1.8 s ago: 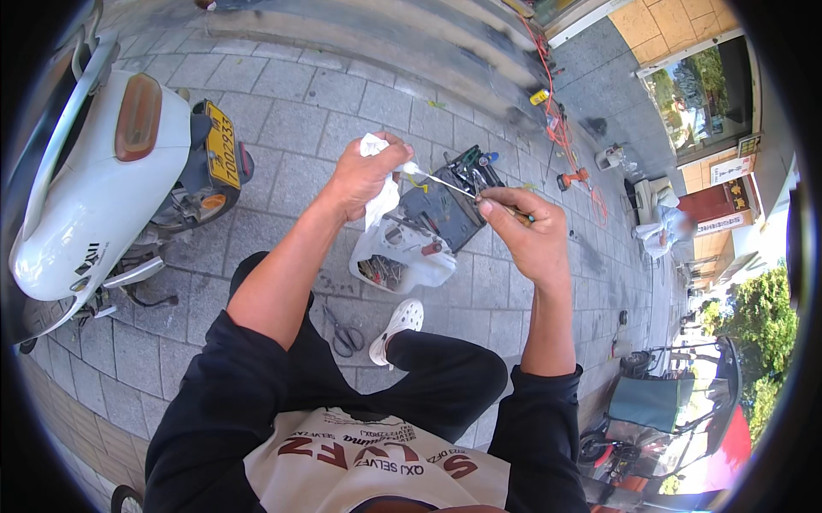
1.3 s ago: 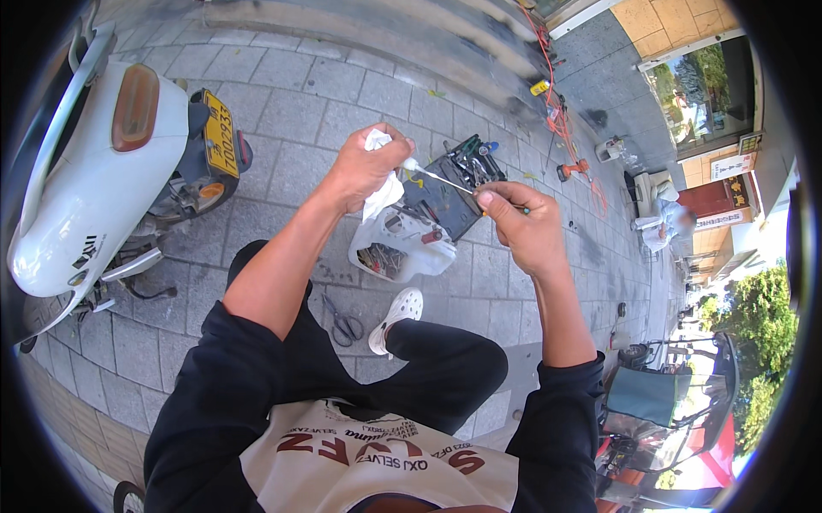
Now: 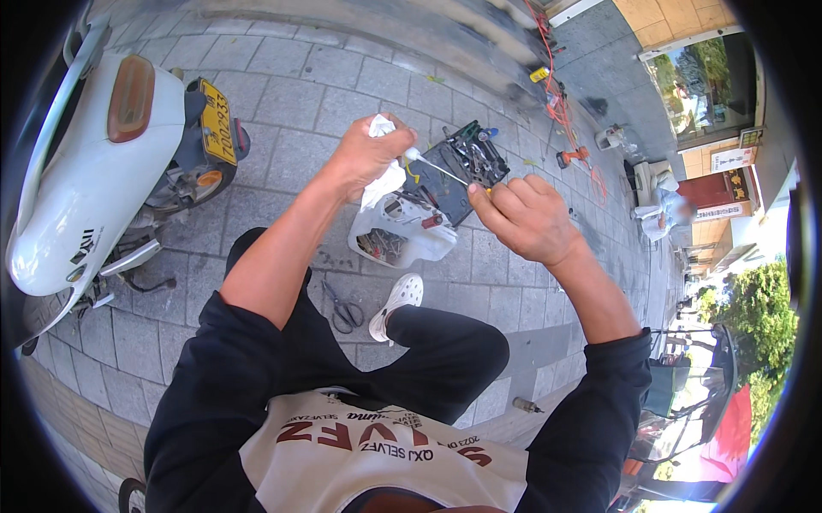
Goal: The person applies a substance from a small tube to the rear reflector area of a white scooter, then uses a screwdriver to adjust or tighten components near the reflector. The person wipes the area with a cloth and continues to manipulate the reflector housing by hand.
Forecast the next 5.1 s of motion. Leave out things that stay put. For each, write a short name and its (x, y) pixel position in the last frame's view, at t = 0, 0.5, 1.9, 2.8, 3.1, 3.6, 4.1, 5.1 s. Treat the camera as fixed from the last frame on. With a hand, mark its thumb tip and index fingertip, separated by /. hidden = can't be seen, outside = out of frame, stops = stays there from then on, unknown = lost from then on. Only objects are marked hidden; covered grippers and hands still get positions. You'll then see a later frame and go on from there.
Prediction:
small white glue tube: (410, 153) (405, 142) (324, 96) (327, 93) (324, 95) (330, 84) (324, 64) (343, 70)
crumpled white tissue: (383, 177) (374, 170) (310, 131) (312, 130) (310, 130) (308, 125) (297, 124) (315, 129)
thin yellow-handled screwdriver: (473, 187) (476, 174) (435, 231) (433, 232) (432, 234) (442, 229) (465, 218) (452, 207)
left hand: (417, 135)/(409, 139) (413, 121)/(402, 130) (318, 85)/(313, 87) (318, 85)/(315, 91) (317, 86)/(312, 92) (319, 76)/(322, 90) (307, 63)/(321, 80) (327, 68)/(355, 75)
right hand: (481, 205)/(478, 185) (481, 190)/(480, 170) (425, 236)/(425, 231) (423, 237)/(425, 238) (422, 238)/(425, 241) (434, 232)/(436, 231) (459, 221)/(460, 216) (446, 215)/(448, 215)

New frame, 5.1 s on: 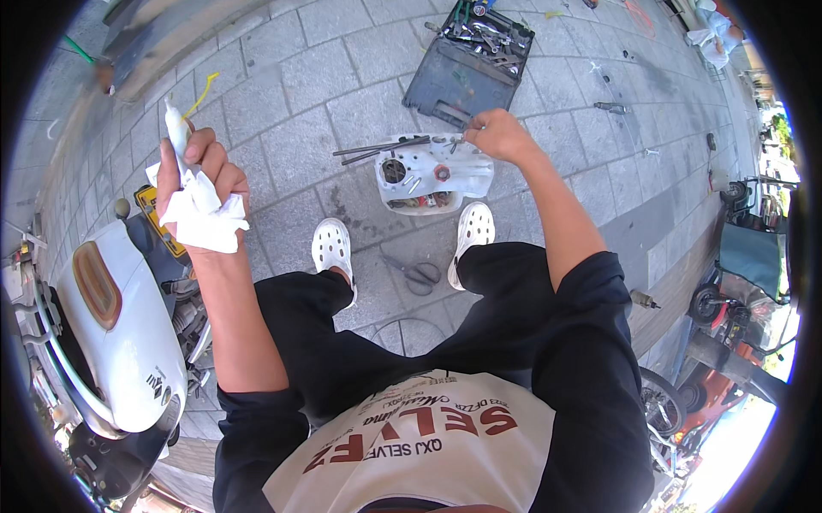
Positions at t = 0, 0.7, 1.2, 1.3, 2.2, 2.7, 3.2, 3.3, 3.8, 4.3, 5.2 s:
small white glue tube: (176, 131) (186, 121) (189, 116) (182, 119) (229, 419) (213, 431) (202, 374) (202, 348) (307, 218) (357, 202) (360, 208)
crumpled white tissue: (203, 212) (211, 207) (216, 206) (213, 209) (293, 426) (291, 437) (239, 433) (247, 408) (313, 324) (306, 308) (308, 310)
thin yellow-handled screwdriver: (467, 128) (467, 130) (452, 136) (446, 139) hidden hidden hidden hidden (452, 143) stops
left hand: (163, 147)/(190, 122) (168, 142)/(199, 115) (171, 137)/(200, 113) (166, 143)/(194, 124) (242, 381)/(239, 352) (240, 396)/(257, 382) (208, 398)/(214, 390) (221, 379)/(228, 372) (306, 313)/(302, 311) (318, 311)/(298, 307) (255, 319)/(251, 315)
right hand: (468, 137)/(474, 133) (470, 140)/(472, 138) (458, 147)/(456, 144) (452, 147)/(454, 143) (248, 392)/(209, 340) (213, 394)/(206, 374) (211, 352)/(209, 330) (217, 331)/(209, 306) (316, 221)/(313, 207) (362, 206)/(359, 194) (363, 214)/(369, 197)

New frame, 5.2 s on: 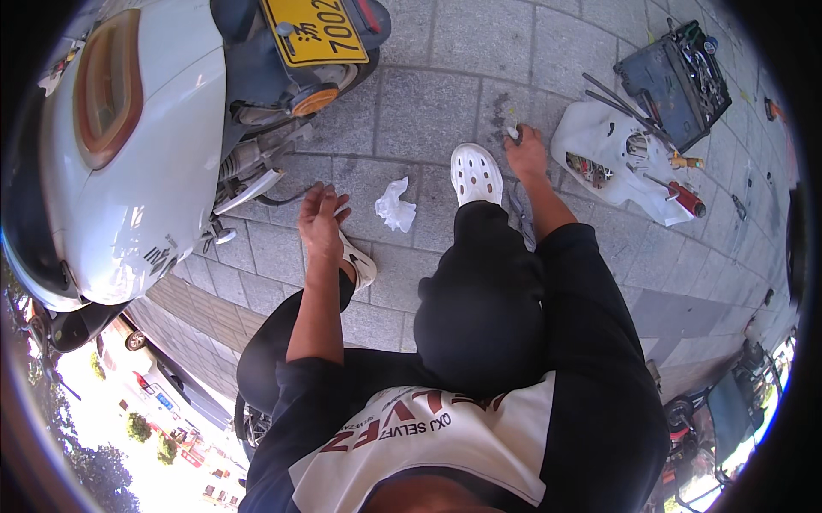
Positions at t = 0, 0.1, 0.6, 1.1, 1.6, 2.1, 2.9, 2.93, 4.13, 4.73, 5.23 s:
black reflector housing with amber lens: (312, 99) (312, 99) (274, 126) (294, 193) (255, 169) (249, 150) (261, 153) (262, 153) (270, 149) stops
left hand: (330, 192)/(324, 183) (327, 191)/(320, 183) (302, 107)/(288, 103) (294, 133)/(311, 135) (261, 139)/(280, 124) (273, 104)/(284, 117) (281, 103)/(295, 100) (282, 103)/(296, 101) (275, 108)/(284, 100) (279, 107)/(276, 100) (282, 107)/(279, 103)
right hand: (508, 138)/(521, 125) (509, 141)/(525, 126) (407, 135)/(414, 120) (330, 190)/(347, 149) (293, 110)/(298, 131) (287, 91)/(275, 118) (278, 110)/(287, 129) (278, 110)/(287, 129) (279, 106)/(284, 120) (284, 101)/(293, 118) (280, 100)/(292, 118)

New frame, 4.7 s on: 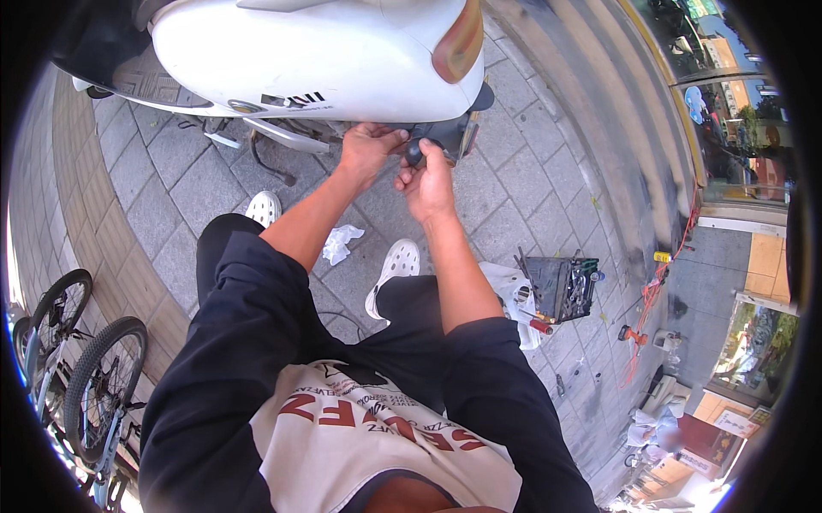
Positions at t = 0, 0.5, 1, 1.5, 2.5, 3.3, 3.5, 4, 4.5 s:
left hand: (404, 133)/(399, 125) (403, 134)/(398, 128) (402, 134)/(398, 127) (403, 136)/(398, 126) (398, 122)/(402, 127) (393, 143)/(401, 151) (416, 157)/(406, 151) (432, 157)/(405, 137) (439, 157)/(402, 143)
right hand: (427, 141)/(413, 149) (430, 140)/(416, 150) (427, 142)/(418, 152) (425, 142)/(414, 151) (416, 141)/(407, 145) (423, 143)/(413, 146) (421, 142)/(415, 150) (426, 140)/(415, 143) (492, 239)/(492, 229)

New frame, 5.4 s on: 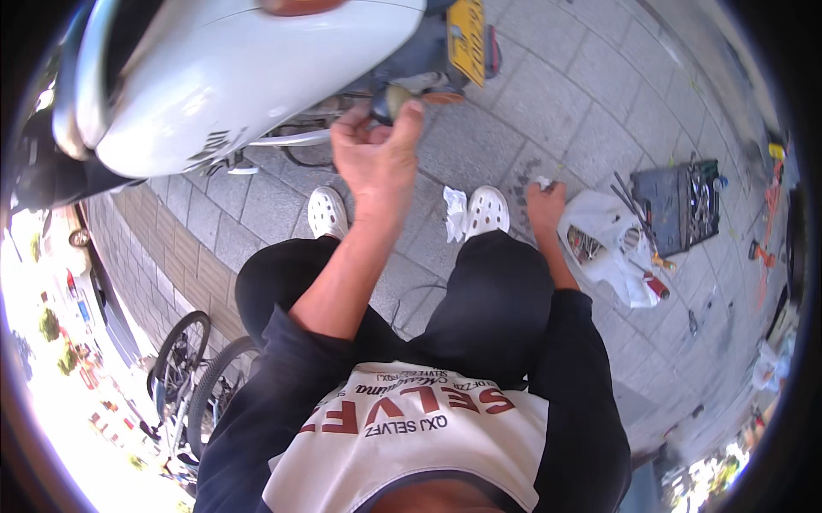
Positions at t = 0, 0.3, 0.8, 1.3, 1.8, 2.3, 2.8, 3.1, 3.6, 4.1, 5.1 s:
small white glue tube: (543, 183) (535, 125) (408, 76) (477, 173) (378, 142) (399, 138) (428, 134) (450, 132) (409, 73) (372, 80) (335, 98)
black reflector housing with amber lens: (392, 104) (411, 95) (416, 96) (417, 92) (416, 99) (421, 98) (424, 97) (419, 97) (423, 91) stops
left hand: (414, 104)/(366, 109) (434, 96)/(395, 103) (441, 96)/(401, 102) (442, 92)/(402, 97) (439, 103)/(400, 108) (443, 101)/(408, 108) (449, 99)/(411, 105) (441, 97)/(403, 103) (449, 93)/(408, 100) (449, 94)/(408, 100) (447, 82)/(410, 96)
right hand: (535, 183)/(547, 185) (537, 132)/(545, 120) (456, 77)/(459, 56) (492, 173)/(503, 164) (396, 132)/(395, 127) (402, 127)/(403, 120) (427, 140)/(432, 130) (482, 139)/(486, 124) (465, 72)/(464, 51) (440, 70)/(436, 48) (414, 79)/(401, 59)

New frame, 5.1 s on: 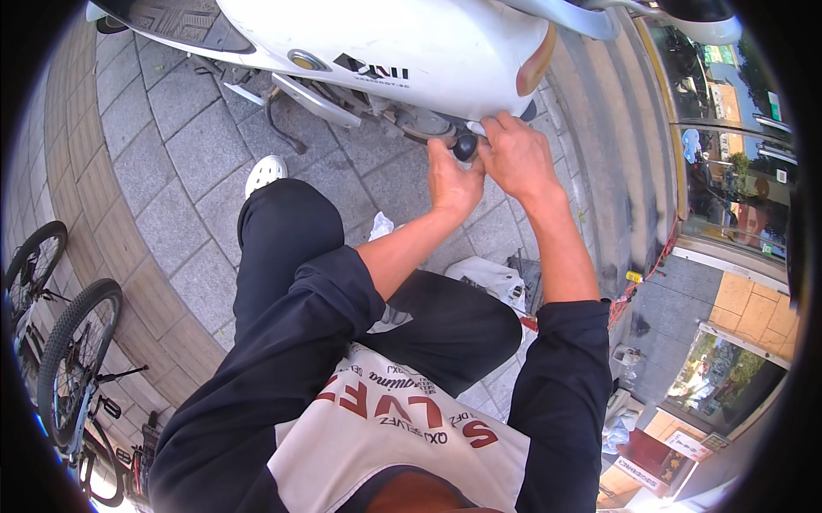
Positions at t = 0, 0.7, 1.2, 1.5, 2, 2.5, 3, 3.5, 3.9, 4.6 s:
small white glue tube: (477, 128) (475, 127) (473, 129) (473, 129) (501, 136) (527, 215) (484, 228) stops
left hand: (487, 153)/(449, 142) (486, 154)/(453, 143) (485, 153)/(455, 142) (484, 150)/(455, 142) (486, 156)/(454, 142) (478, 154)/(444, 139) (474, 154)/(438, 138) stops
right hand: (487, 143)/(487, 126) (485, 141)/(489, 131) (477, 140)/(482, 130) (477, 139)/(479, 120) (501, 145)/(509, 132) (523, 221)/(523, 215) (479, 232)/(480, 228) stops

